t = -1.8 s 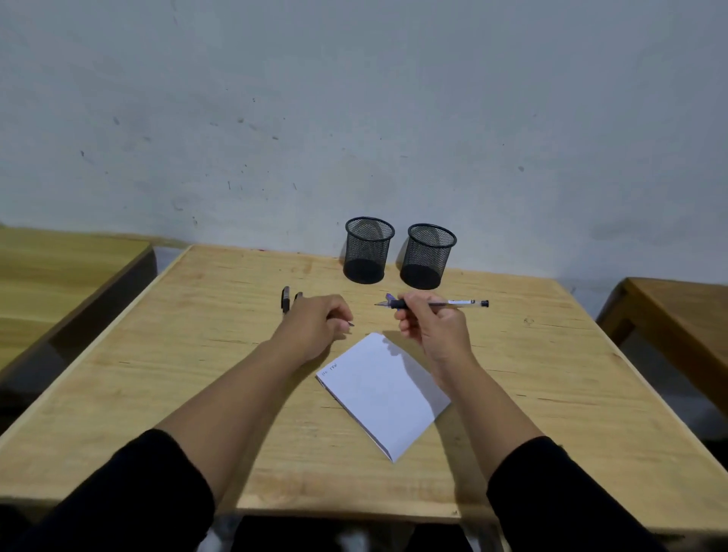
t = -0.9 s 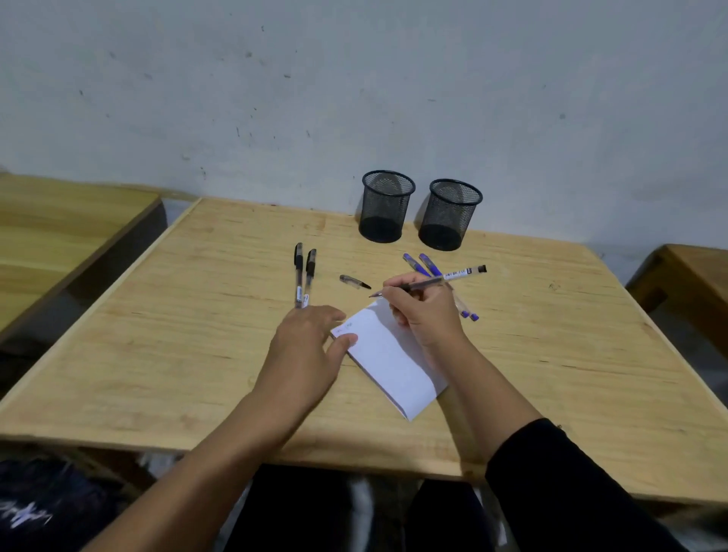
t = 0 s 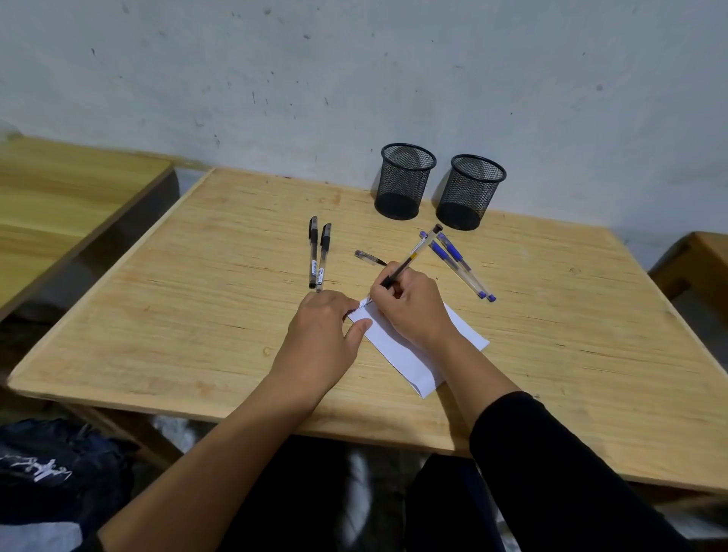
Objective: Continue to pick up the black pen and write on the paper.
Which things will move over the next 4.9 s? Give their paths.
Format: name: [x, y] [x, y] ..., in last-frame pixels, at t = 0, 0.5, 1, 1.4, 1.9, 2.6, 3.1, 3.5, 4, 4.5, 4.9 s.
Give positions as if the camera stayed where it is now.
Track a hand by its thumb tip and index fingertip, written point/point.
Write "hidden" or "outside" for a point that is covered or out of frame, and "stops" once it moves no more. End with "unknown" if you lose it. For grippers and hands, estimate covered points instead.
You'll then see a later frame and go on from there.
black gel pen: [409, 259] [413, 259] [410, 259] [465, 232] [460, 236] [454, 225] [370, 231] [342, 231] [336, 249] [343, 238] [343, 238]
black pen cap: [370, 258] [370, 258] [370, 258] [373, 257] [389, 240] [397, 234] [349, 195] [337, 206] [344, 227] stops
left hand: [366, 314]/[355, 293] [367, 313]/[356, 293] [366, 313]/[355, 293] [364, 253]/[374, 234] [377, 234]/[385, 236] [388, 227]/[398, 231] [345, 188]/[357, 174] [291, 241]/[283, 231] [288, 249]/[277, 231] [289, 247]/[278, 231] [352, 223]/[342, 218]
right hand: [375, 288]/[372, 292] [379, 285]/[377, 291] [377, 282]/[377, 289] [419, 244]/[417, 239] [429, 232]/[428, 238] [417, 224]/[423, 232] [377, 254]/[375, 260] [352, 250]/[345, 257] [341, 257]/[341, 268] [342, 247]/[345, 256] [395, 236]/[400, 237]

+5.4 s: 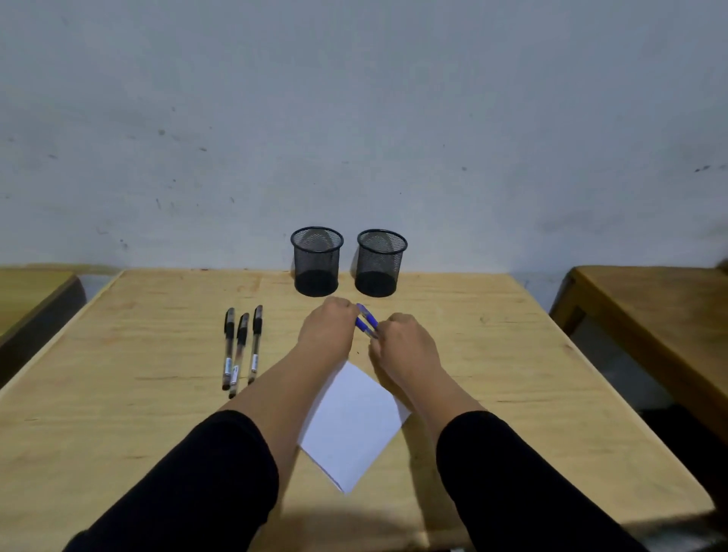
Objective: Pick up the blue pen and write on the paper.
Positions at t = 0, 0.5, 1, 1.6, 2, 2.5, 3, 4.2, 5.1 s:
blue gel pen: [369, 331] [367, 325] [344, 320] [345, 321] [398, 309] [369, 324] [328, 362] [314, 358] [362, 329]
blue pen cap: [345, 317] [347, 321] [313, 310] [309, 311] [293, 311] [312, 339] [296, 341] [296, 341] [307, 338]
left hand: [347, 324]/[352, 315] [341, 316]/[347, 315] [305, 305]/[316, 305] [300, 304]/[310, 304] [276, 308]/[286, 304] [298, 335]/[308, 328] [291, 406]/[286, 385] [287, 399]/[284, 380] [297, 337]/[305, 317]
right hand: [374, 330]/[381, 326] [375, 321]/[377, 318] [349, 315]/[350, 318] [333, 308]/[328, 312] [385, 299]/[382, 300] [352, 318]/[344, 314] [314, 360]/[308, 376] [307, 361]/[309, 373] [347, 321]/[347, 321]

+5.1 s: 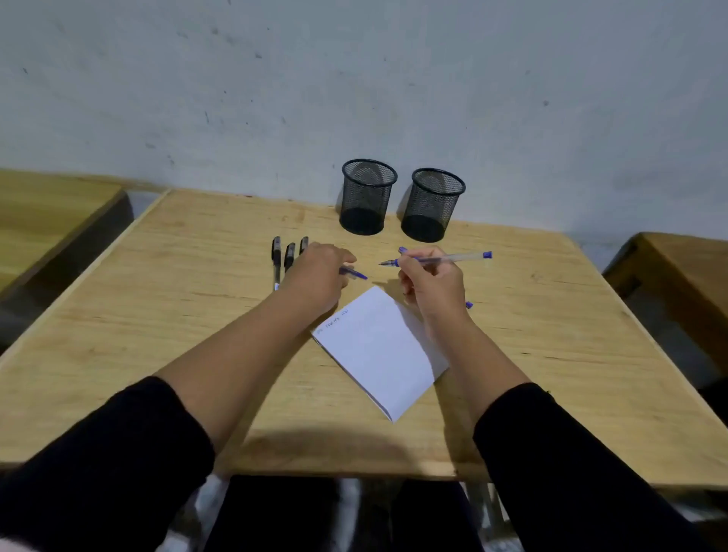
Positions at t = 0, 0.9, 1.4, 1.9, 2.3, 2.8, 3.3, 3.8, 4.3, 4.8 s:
blue gel pen: [437, 259] [434, 239] [386, 245] [431, 283] [496, 298] [505, 314] [512, 307] stops
blue gel pen: [468, 304] [468, 304] [468, 304] [468, 304] [468, 304] [468, 304] [464, 271] [444, 259] [465, 238] [486, 256]
blue pen cap: [354, 273] [379, 250] [344, 232] [404, 245] [472, 261] [480, 280] [498, 283] stops
blue pen cap: [404, 250] [404, 250] [404, 250] [404, 250] [404, 250] [404, 250] [408, 254] [404, 260] [395, 248] [377, 236]
left hand: [345, 272]/[352, 253] [371, 244]/[382, 242] [333, 225]/[346, 228] [384, 262]/[367, 228] [397, 297]/[386, 284] [396, 297]/[384, 286] [403, 257]/[403, 241] [400, 253]/[404, 252] [392, 240]/[401, 244] [356, 228]/[369, 230]
right hand: [400, 259]/[401, 259] [401, 241]/[407, 247] [396, 251]/[394, 244] [432, 293]/[428, 300] [491, 304]/[485, 312] [499, 316]/[496, 321] [459, 287]/[462, 275] [437, 270]/[436, 266] [432, 246]/[430, 247] [420, 244]/[422, 252]

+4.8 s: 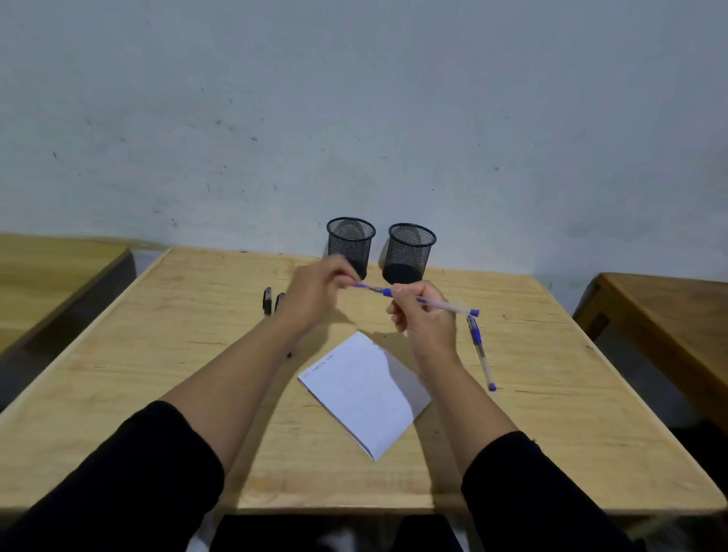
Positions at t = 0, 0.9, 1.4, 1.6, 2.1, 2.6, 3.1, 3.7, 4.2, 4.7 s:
blue gel pen: [424, 300] [410, 329] [378, 319] [376, 317] [374, 318] [374, 318] [405, 311] [414, 304] [407, 295] [399, 298]
blue pen cap: [357, 285] [342, 320] [342, 320] [342, 320] [342, 320] [342, 320] [342, 320] [354, 315] [361, 303] [358, 296]
left hand: [338, 278]/[349, 279] [336, 331]/[340, 322] [334, 369]/[327, 356] [334, 366]/[328, 355] [334, 366]/[327, 356] [334, 365]/[327, 354] [335, 346]/[331, 335] [340, 310]/[346, 311] [350, 299]/[362, 300] [341, 286]/[355, 291]
right hand: [393, 291]/[394, 297] [377, 326]/[369, 322] [348, 332]/[348, 344] [346, 332]/[347, 344] [345, 336]/[347, 345] [347, 333]/[350, 342] [373, 316]/[372, 322] [389, 302]/[388, 306] [382, 295]/[384, 300] [396, 299]/[399, 299]

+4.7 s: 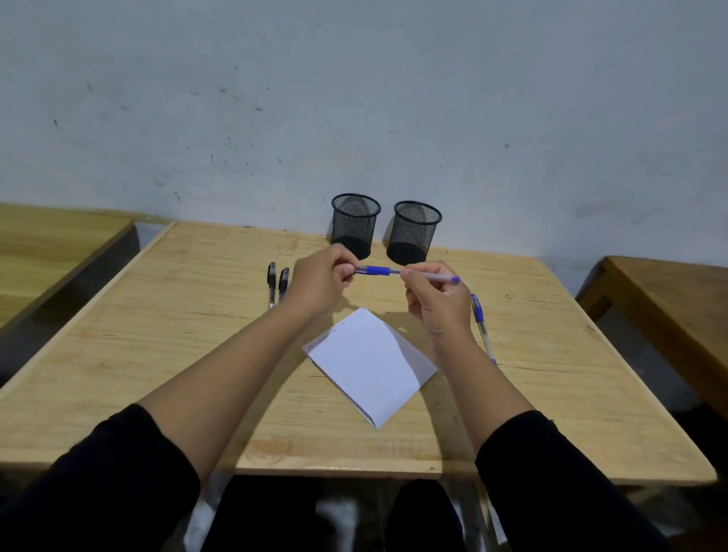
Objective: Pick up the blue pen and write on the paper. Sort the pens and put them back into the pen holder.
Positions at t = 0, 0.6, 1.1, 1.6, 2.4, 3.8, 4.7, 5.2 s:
black gel pen: [296, 289] [296, 289] [296, 289] [296, 289] [296, 289] [308, 274] [357, 143] [358, 145]
black pen cap: [297, 270] [297, 270] [297, 270] [297, 270] [297, 270] [315, 268] [359, 119] [361, 124]
pair of black gel pens: [278, 287] [278, 287] [278, 287] [278, 287] [278, 287] [304, 268] [348, 141] [350, 145]
blue gel pen: [483, 330] [483, 330] [483, 330] [483, 330] [483, 330] [450, 294] [417, 156] [412, 156]
blue gel pen: [404, 273] [424, 310] [469, 324] [467, 332] [462, 318] [445, 292] [413, 159] [407, 158]
blue pen cap: [475, 303] [475, 303] [475, 303] [475, 303] [475, 303] hidden [415, 154] [408, 152]
blue pen cap: [363, 270] [415, 271] [464, 297] [463, 308] [459, 307] [443, 281] [410, 144] [403, 141]
left hand: [346, 261]/[359, 265] [400, 279]/[394, 266] [407, 335]/[396, 323] [407, 334]/[396, 321] [339, 298]/[326, 283] [299, 278]/[297, 250] [356, 145]/[338, 123] [356, 148]/[340, 127]
right hand: [401, 274]/[404, 274] [431, 330]/[427, 336] [477, 330]/[473, 333] [476, 333]/[476, 338] [457, 327]/[465, 306] [450, 299]/[448, 285] [414, 169]/[419, 153] [408, 167]/[410, 148]

